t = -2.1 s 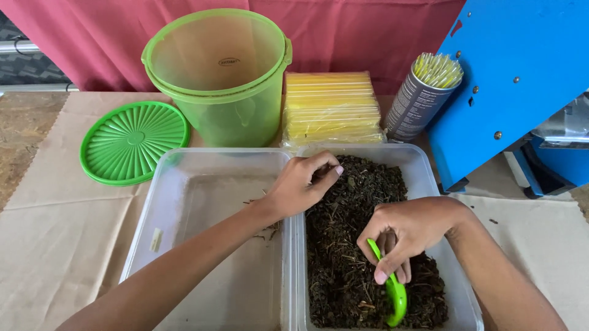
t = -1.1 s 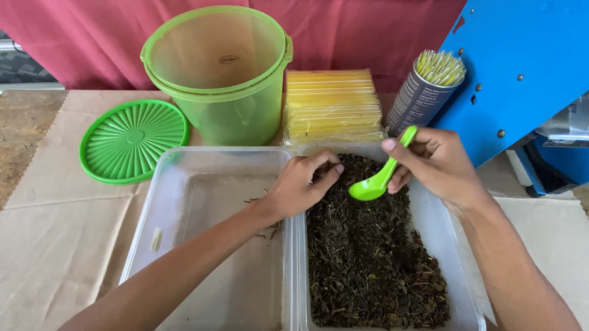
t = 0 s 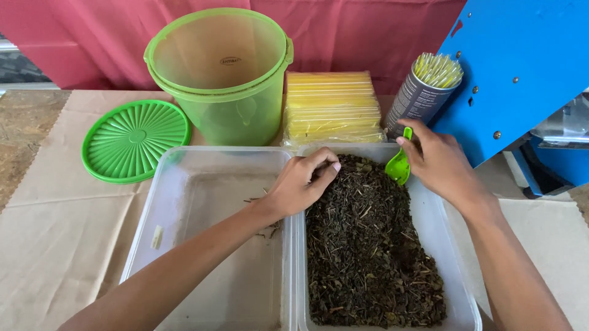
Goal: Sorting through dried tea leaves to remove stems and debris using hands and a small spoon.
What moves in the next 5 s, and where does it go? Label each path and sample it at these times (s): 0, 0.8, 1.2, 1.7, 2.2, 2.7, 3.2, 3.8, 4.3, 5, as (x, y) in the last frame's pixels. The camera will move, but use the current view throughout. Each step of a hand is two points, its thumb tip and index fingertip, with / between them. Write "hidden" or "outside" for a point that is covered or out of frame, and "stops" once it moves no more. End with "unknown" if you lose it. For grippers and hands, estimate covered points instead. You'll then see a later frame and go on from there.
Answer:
right hand: (399, 141)/(398, 124) (377, 174)/(359, 167) (373, 179)/(361, 175) (371, 174)/(365, 167) (375, 186)/(364, 171) (377, 174)/(370, 173) (375, 173)/(367, 173) (366, 177)/(357, 173) (357, 184)/(353, 183) (363, 180)/(357, 174)

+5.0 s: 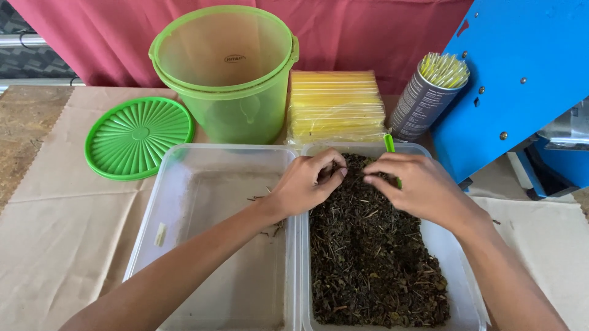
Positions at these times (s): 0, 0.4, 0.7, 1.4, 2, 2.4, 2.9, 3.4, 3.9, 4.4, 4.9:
small bunch of thin tea stems: hidden hidden hidden hidden (365, 174) (361, 173) (352, 175) (354, 179) (353, 175) (348, 156) (348, 157)
left hand: (340, 175)/(343, 173) (343, 174)/(344, 170) (342, 174)/(345, 171) (342, 177)/(343, 171) (345, 178)/(339, 175) (347, 181)/(346, 176) (345, 178)/(349, 173) (352, 184)/(356, 177) (346, 177)/(354, 173) (339, 162)/(344, 164) (341, 163)/(344, 168)
right hand: (369, 180)/(362, 175) (377, 175)/(369, 164) (377, 170)/(370, 162) (378, 176)/(369, 173) (379, 177)/(369, 173) (372, 179)/(361, 175) (362, 181)/(358, 176) (361, 185)/(354, 181) (359, 181)/(353, 166) (368, 199)/(350, 182) (377, 177)/(366, 163)

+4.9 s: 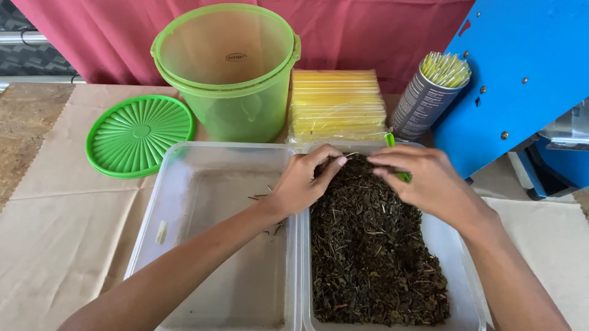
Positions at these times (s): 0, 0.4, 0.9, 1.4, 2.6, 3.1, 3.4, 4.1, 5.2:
small green plastic spoon: (399, 165) (399, 169) (403, 156) (399, 163) (391, 183) (393, 178) (404, 169) (409, 150) (401, 152)
small bunch of thin tea stems: (350, 155) (351, 156) (349, 156) (350, 157) (348, 157) (345, 154) (348, 158) (354, 172) (352, 174)
left hand: (342, 162)/(345, 166) (342, 163)/(345, 166) (343, 163)/(344, 162) (344, 164)/(345, 164) (338, 164)/(341, 168) (336, 161)/(340, 164) (343, 166)/(343, 166) (348, 178)/(350, 176) (349, 176)/(351, 175)
right hand: (378, 175)/(368, 161) (385, 162)/(396, 158) (407, 144)/(401, 134) (391, 165)/(387, 153) (377, 175)/(374, 186) (389, 162)/(384, 170) (403, 140)/(400, 152) (429, 119)/(423, 132) (414, 130)/(418, 136)

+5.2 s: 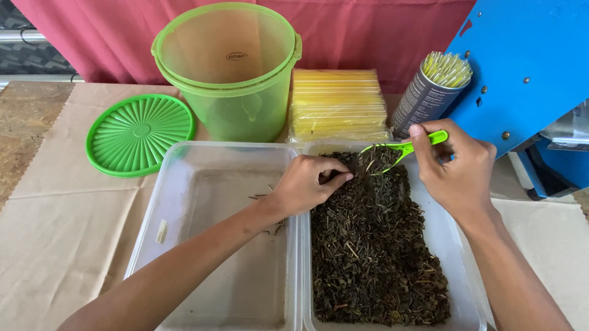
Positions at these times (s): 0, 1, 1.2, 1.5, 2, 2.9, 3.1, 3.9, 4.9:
small green plastic spoon: (402, 151) (408, 158) (407, 163) (415, 198) (392, 221) (405, 154) (406, 171) (390, 197) (406, 153)
small bunch of thin tea stems: (352, 173) (351, 163) (352, 165) (345, 159) (347, 160) (346, 158) (346, 159) (346, 158) (349, 166)
left hand: (349, 176)/(351, 174) (345, 167)/(342, 172) (345, 168)/(345, 166) (340, 160)/(332, 171) (341, 162)/(336, 167) (340, 162)/(337, 168) (340, 163)/(338, 167) (340, 162)/(337, 165) (344, 169)/(340, 179)
right hand: (415, 130)/(418, 135) (405, 143)/(413, 144) (406, 148)/(416, 154) (403, 182)/(420, 197) (374, 201)/(386, 215) (410, 144)/(411, 146) (403, 158)/(406, 166) (378, 180)/(382, 197) (421, 126)/(425, 145)

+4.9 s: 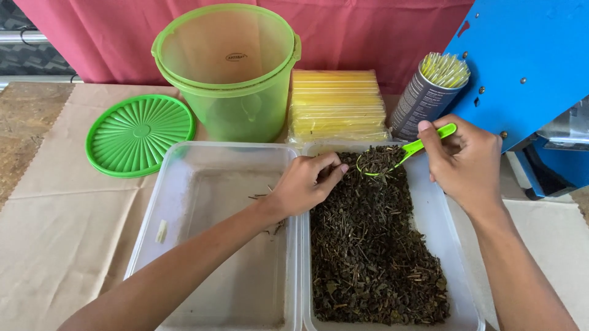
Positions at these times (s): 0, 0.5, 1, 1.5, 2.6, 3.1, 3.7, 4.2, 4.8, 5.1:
small green plastic spoon: (406, 152) (401, 150) (395, 149) (392, 151) (392, 150) (391, 150) (411, 174) (408, 172) (412, 164) (412, 164)
left hand: (344, 168)/(340, 178) (346, 170)/(339, 177) (345, 169)/(343, 175) (345, 168)/(340, 179) (345, 168)/(342, 178) (345, 168)/(340, 178) (342, 164)/(341, 166) (342, 164)/(343, 162) (343, 167)/(345, 166) (346, 167)/(351, 167)
right hand: (421, 125)/(424, 144) (414, 129)/(421, 145) (408, 134)/(416, 144) (407, 137)/(412, 143) (406, 139)/(412, 141) (400, 143)/(405, 144) (410, 153)/(427, 152) (411, 147)/(423, 131) (388, 152)/(389, 139) (359, 177)/(352, 161)

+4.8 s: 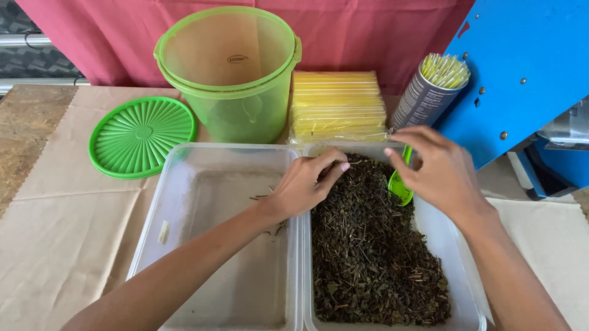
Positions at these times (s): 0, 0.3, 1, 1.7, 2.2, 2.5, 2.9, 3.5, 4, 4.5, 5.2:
small bunch of thin tea stems: (352, 164) (352, 164) (354, 170) (352, 172) (351, 175) (351, 176) (349, 179) (355, 174) (359, 176) (360, 175) (289, 186)
left hand: (343, 168)/(345, 167) (346, 169)/(351, 168) (347, 171)/(353, 172) (346, 173)/(352, 170) (341, 177)/(348, 175) (342, 176)/(348, 176) (341, 176)/(343, 176) (352, 177)/(354, 178) (353, 176)/(360, 176) (351, 175)/(355, 172) (282, 189)/(284, 186)
right hand: (388, 153)/(389, 140) (359, 178)/(352, 162) (362, 175)/(357, 172) (364, 177)/(357, 176) (361, 180)/(354, 180) (367, 176)/(359, 183) (363, 179)/(350, 179) (362, 176)/(357, 172) (366, 181)/(364, 177) (368, 178)/(364, 176) (295, 188)/(295, 186)

